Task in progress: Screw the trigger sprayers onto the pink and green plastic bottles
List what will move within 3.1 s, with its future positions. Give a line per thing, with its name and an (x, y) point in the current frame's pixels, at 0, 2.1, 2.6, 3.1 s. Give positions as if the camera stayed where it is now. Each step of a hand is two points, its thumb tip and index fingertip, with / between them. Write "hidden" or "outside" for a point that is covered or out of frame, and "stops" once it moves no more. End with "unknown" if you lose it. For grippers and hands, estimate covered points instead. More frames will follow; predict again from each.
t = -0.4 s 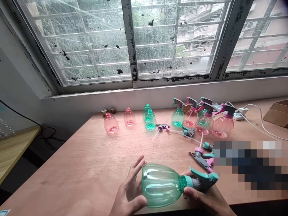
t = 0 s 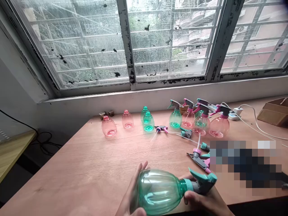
green spray bottle with teal trigger: (166, 191) hidden hidden (225, 135)

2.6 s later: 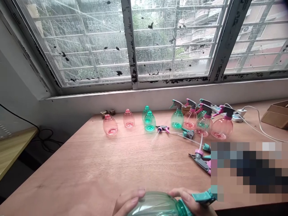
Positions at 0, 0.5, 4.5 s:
green spray bottle with teal trigger: hidden (230, 137) (214, 128)

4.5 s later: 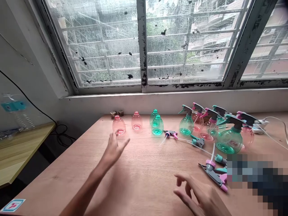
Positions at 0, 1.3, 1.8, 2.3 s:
pink plastic bottle: (119, 126) (120, 168) (123, 167) (124, 167)
pink and grey trigger sprayer: (171, 134) (169, 132) (205, 188) (213, 196)
left hand: (128, 139)/(121, 130) (125, 176)/(111, 162) (127, 177)/(115, 160) (128, 178)/(115, 161)
right hand: (177, 189)/(175, 180) (168, 134)/(167, 130) (204, 171)/(195, 165) (203, 176)/(203, 178)

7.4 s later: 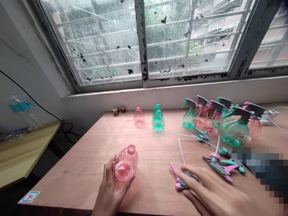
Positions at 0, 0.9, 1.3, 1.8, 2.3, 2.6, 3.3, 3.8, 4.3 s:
pink plastic bottle: (126, 164) (153, 163) (155, 169) (163, 177) (168, 180) (168, 179) (169, 183) stops
pink and grey trigger sprayer: (184, 179) (220, 160) (211, 167) (206, 181) (213, 181) (212, 181) (212, 188) (213, 191) (214, 190)
left hand: (129, 173)/(116, 156) (139, 163)/(139, 154) (147, 171)/(140, 155) (157, 182)/(148, 158) (166, 202)/(150, 157) (165, 207)/(148, 157) (164, 205)/(151, 159) (163, 209)/(150, 159) (163, 212)/(151, 160)
right hand: (186, 191)/(179, 173) (217, 159)/(214, 159) (204, 168)/(197, 161) (185, 187)/(183, 174) (192, 180)/(186, 175) (192, 180)/(189, 181) (189, 189)/(191, 187) (190, 190)/(190, 185) (191, 190)/(191, 184)

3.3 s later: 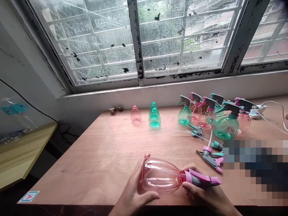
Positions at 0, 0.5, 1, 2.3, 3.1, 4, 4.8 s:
left hand: (157, 197)/(146, 155) (156, 200)/(144, 156) (156, 202)/(146, 156) (157, 202)/(144, 155) (154, 199)/(146, 155) (156, 205)/(146, 157) (155, 200)/(147, 156)

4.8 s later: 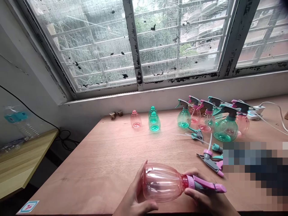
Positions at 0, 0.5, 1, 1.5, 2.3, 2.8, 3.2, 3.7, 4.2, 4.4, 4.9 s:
pink plastic bottle: (163, 182) (163, 184) (164, 185) (165, 184) (164, 178) (165, 179) (163, 183) (158, 187) (159, 193) (158, 193) (162, 193)
pink and grey trigger sprayer: (205, 185) (203, 185) (204, 185) (204, 183) (204, 184) (202, 180) (202, 188) (200, 196) (200, 204) (201, 204) (203, 193)
left hand: (156, 206)/(147, 161) (157, 211)/(147, 161) (153, 206)/(148, 164) (155, 208)/(148, 163) (152, 196)/(143, 160) (155, 198)/(147, 162) (147, 194)/(148, 164) (149, 195)/(145, 162) (142, 198)/(148, 165) (148, 203)/(151, 172) outside/(151, 169)
right hand: (184, 189)/(183, 182) (185, 188)/(184, 186) (183, 189)/(183, 185) (185, 187)/(183, 185) (183, 187)/(181, 181) (186, 185)/(184, 189) (186, 192)/(181, 181) (182, 197)/(177, 184) (183, 207)/(179, 188) (181, 205)/(177, 189) (186, 189)/(184, 190)

